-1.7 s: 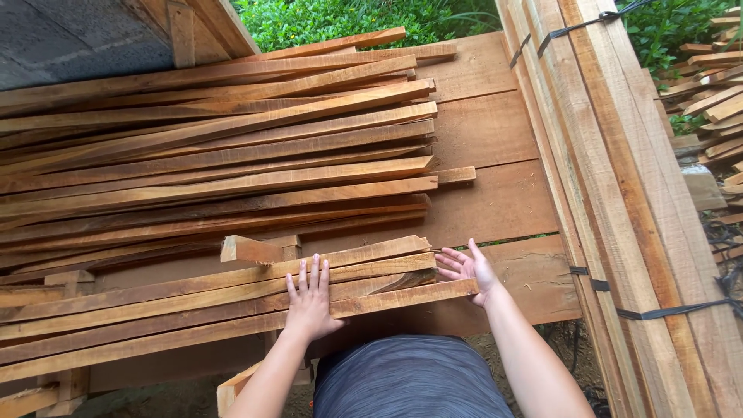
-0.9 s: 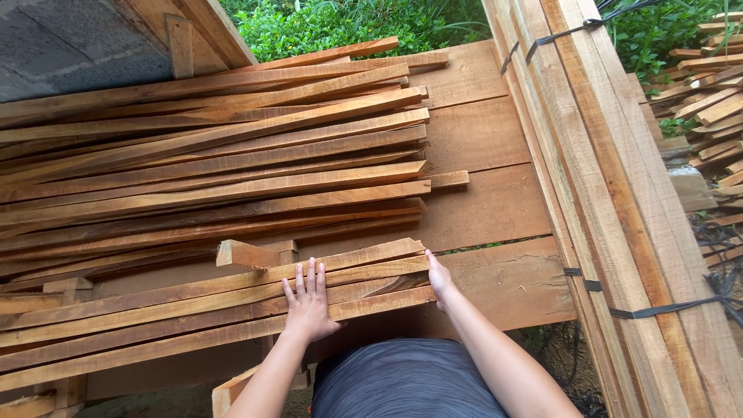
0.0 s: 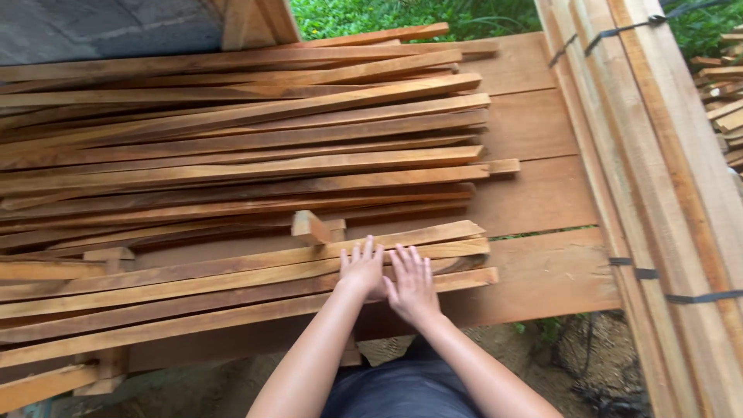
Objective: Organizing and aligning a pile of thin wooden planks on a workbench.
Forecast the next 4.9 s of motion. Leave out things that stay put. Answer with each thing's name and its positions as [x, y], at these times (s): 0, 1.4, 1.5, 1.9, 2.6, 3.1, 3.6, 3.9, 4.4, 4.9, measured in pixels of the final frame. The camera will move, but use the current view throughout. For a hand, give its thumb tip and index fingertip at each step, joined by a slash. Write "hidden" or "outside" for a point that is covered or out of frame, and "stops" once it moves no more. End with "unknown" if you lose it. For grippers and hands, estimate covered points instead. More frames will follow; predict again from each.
left hand: [383, 286]/[376, 238] [194, 340]/[176, 288] [180, 341]/[163, 287] [173, 341]/[160, 286] [168, 342]/[170, 290] [170, 341]/[172, 290] [175, 335]/[175, 287] [174, 340]/[176, 294] [176, 335]/[166, 296] [165, 335]/[159, 313]
right hand: [385, 283]/[393, 253] [199, 301]/[227, 261] [181, 315]/[207, 264] [202, 338]/[203, 279] [209, 336]/[216, 274] [203, 335]/[214, 276] [223, 330]/[206, 282] [225, 315]/[196, 283] [205, 328]/[196, 284] [216, 327]/[207, 303]

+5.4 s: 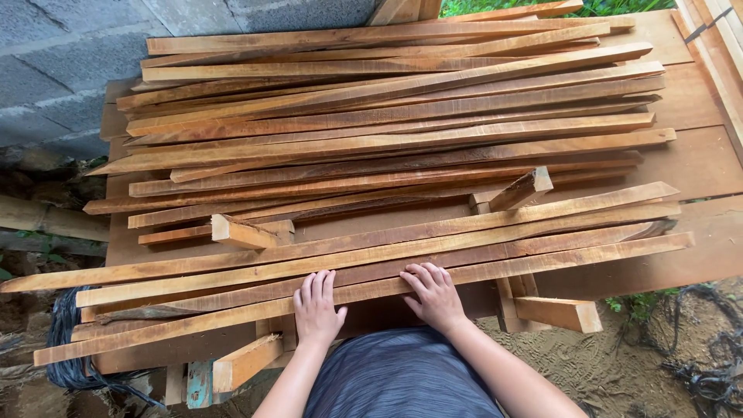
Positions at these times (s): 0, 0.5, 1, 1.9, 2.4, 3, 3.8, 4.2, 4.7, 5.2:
long orange-brown plank with square ends: [369, 290] [369, 290] [369, 290] [369, 290] [369, 290] [371, 287] [371, 270] stops
dark reddish plank with bark-edged ends: [376, 272] [379, 274] [376, 275] [375, 248] [378, 241] [378, 242] [378, 242] [379, 258] [380, 288] [381, 288]
left hand: [345, 310]/[330, 271] [342, 312]/[331, 272] [342, 312]/[331, 272] [351, 266]/[329, 242] [349, 258]/[334, 239] [329, 308]/[319, 285] [336, 282]/[321, 260] [334, 276]/[326, 254] [340, 308]/[334, 285] [334, 311]/[327, 290]
right hand: [406, 299]/[404, 272] [405, 303]/[402, 267] [406, 302]/[402, 260] [401, 259]/[401, 230] [395, 251]/[396, 225] [423, 290]/[420, 268] [413, 264]/[422, 237] [420, 259]/[416, 237] [423, 295]/[418, 273] [416, 294]/[410, 277]

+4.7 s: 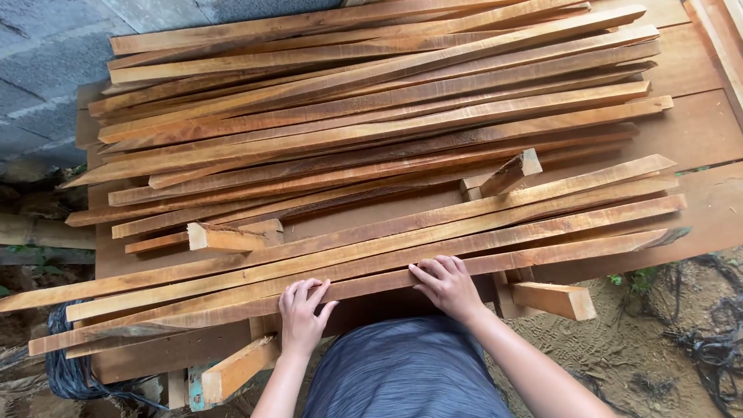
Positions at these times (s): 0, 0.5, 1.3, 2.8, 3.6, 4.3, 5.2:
long orange-brown plank with square ends: [362, 267] [362, 267] [362, 267] [362, 267] [362, 267] [394, 263] [393, 280]
dark reddish plank with bark-edged ends: [374, 283] [374, 284] [374, 282] [379, 290] [379, 290] [405, 279] [403, 293]
long tan plank with pointed tip: [342, 239] [342, 239] [342, 239] [342, 239] [342, 239] [342, 239] [338, 261]
pale yellow wooden plank: [369, 252] [369, 252] [369, 252] [369, 252] [369, 252] [369, 252] [384, 265]
left hand: [335, 305]/[327, 283] [330, 308]/[321, 287] [342, 299]/[317, 262] [347, 305]/[330, 244] [486, 279]/[469, 221] [614, 248]/[560, 195] [626, 247]/[595, 190]
right hand: [418, 288]/[412, 266] [411, 288]/[404, 271] [411, 283]/[413, 247] [416, 294]/[403, 225] [554, 248]/[559, 197] [635, 192]/[635, 181] [616, 175]/[590, 181]

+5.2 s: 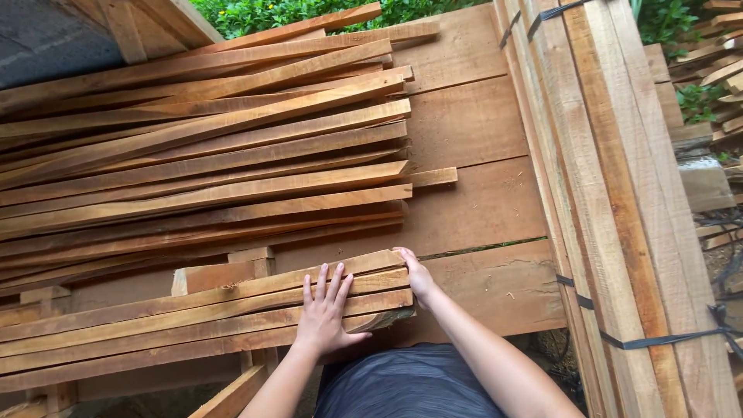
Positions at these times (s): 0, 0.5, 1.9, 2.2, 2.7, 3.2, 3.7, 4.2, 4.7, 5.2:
long orange-brown plank with square ends: [168, 340] [162, 333] [153, 331] stops
dark reddish plank with bark-edged ends: [174, 354] [169, 349] [161, 347] stops
long tan plank with pointed tip: [151, 308] [144, 303] [134, 303] stops
pale yellow wooden plank: [174, 320] [168, 315] [158, 315] stops
left hand: [369, 338]/[347, 273] [367, 338]/[349, 273] [367, 341]/[349, 273] [310, 322]/[311, 284] [204, 344]/[173, 299] [201, 350]/[172, 303] [125, 372]/[100, 322] [106, 369]/[96, 323] [106, 372]/[97, 325] [111, 374]/[94, 348]
right hand: [410, 246]/[394, 247] [418, 252]/[400, 252] [384, 269]/[392, 254] [305, 307]/[309, 281] [289, 301]/[311, 266] [288, 298]/[313, 267] [85, 379]/[110, 329] [131, 371]/[117, 321] [130, 374]/[118, 318] [94, 359]/[100, 312]

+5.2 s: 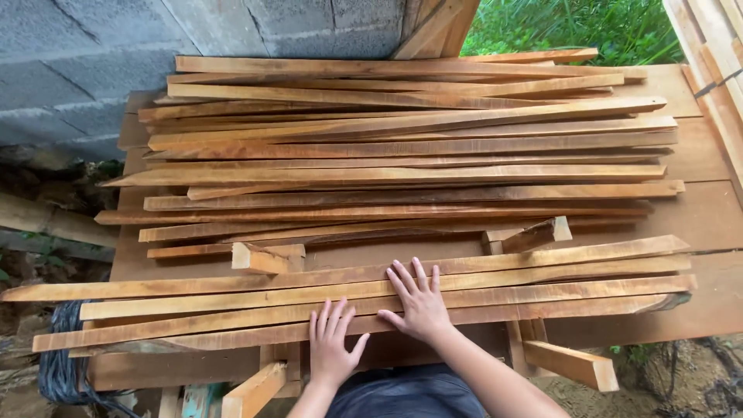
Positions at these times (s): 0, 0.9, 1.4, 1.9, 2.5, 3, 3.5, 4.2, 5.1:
long orange-brown plank with square ends: [371, 305] [359, 304] [348, 297] [348, 297] [344, 309] [349, 301] [361, 293] [325, 303] [350, 310]
dark reddish plank with bark-edged ends: [377, 323] [363, 320] [355, 312] [355, 312] [350, 326] [356, 316] [366, 308] [330, 318] [356, 326]
long tan plank with pointed tip: [353, 275] [335, 271] [321, 268] [321, 268] [321, 277] [323, 271] [337, 264] [279, 278] [278, 285]
pale yellow wooden plank: [377, 289] [363, 286] [351, 282] [351, 282] [346, 294] [350, 285] [363, 278] [328, 285] [354, 294]
left hand: [363, 339]/[354, 309] [344, 307]/[345, 317] [328, 372]/[333, 361] [290, 370]/[298, 368] [320, 310]/[317, 315] [324, 309]/[331, 311] [316, 366]/[323, 357] [190, 356]/[222, 324] [185, 350]/[212, 323]
right hand: [379, 316]/[392, 267] [364, 285]/[382, 269] [340, 284]/[330, 263] [280, 309]/[274, 289] [316, 293]/[334, 263] [322, 288]/[342, 265] [295, 304]/[286, 287] [192, 299]/[227, 271] [179, 283]/[223, 275]

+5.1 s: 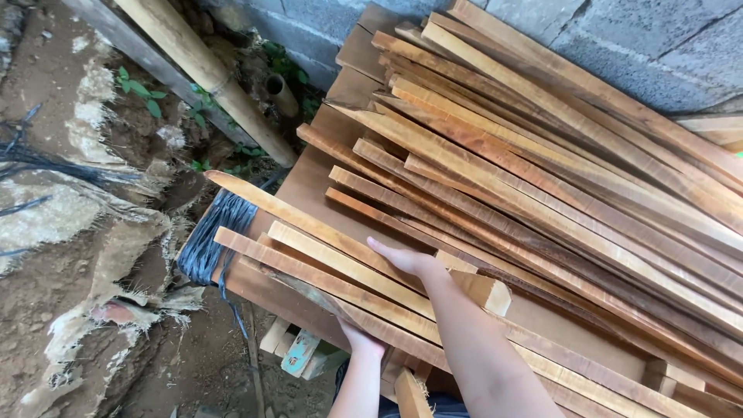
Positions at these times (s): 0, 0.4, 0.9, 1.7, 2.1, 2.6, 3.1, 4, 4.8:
long orange-brown plank with square ends: [488, 359] [497, 364] [491, 355] [508, 381] stops
dark reddish plank with bark-edged ends: [485, 379] [494, 386] [489, 379] [503, 400] stops
long tan plank with pointed tip: [476, 316] [485, 320] [475, 313] [472, 316] [533, 338] [580, 361] [552, 356] [558, 364] [557, 356]
pale yellow wooden plank: [499, 346] [508, 353] [501, 345] [521, 369] stops
left hand: [333, 303]/[357, 285] [331, 292]/[351, 279] [328, 289]/[349, 275] [365, 278]/[319, 266] [419, 304]/[415, 285] [544, 414]/[573, 347] outside/[576, 356] [588, 410]/[560, 348] [578, 408]/[550, 345]
right hand: [370, 241]/[388, 245] [369, 237]/[376, 250] [359, 231]/[371, 244] [392, 248]/[389, 251] [432, 307]/[434, 289] [591, 373]/[609, 363] [565, 346]/[553, 352] [545, 349]/[540, 360] [560, 346]/[553, 361]

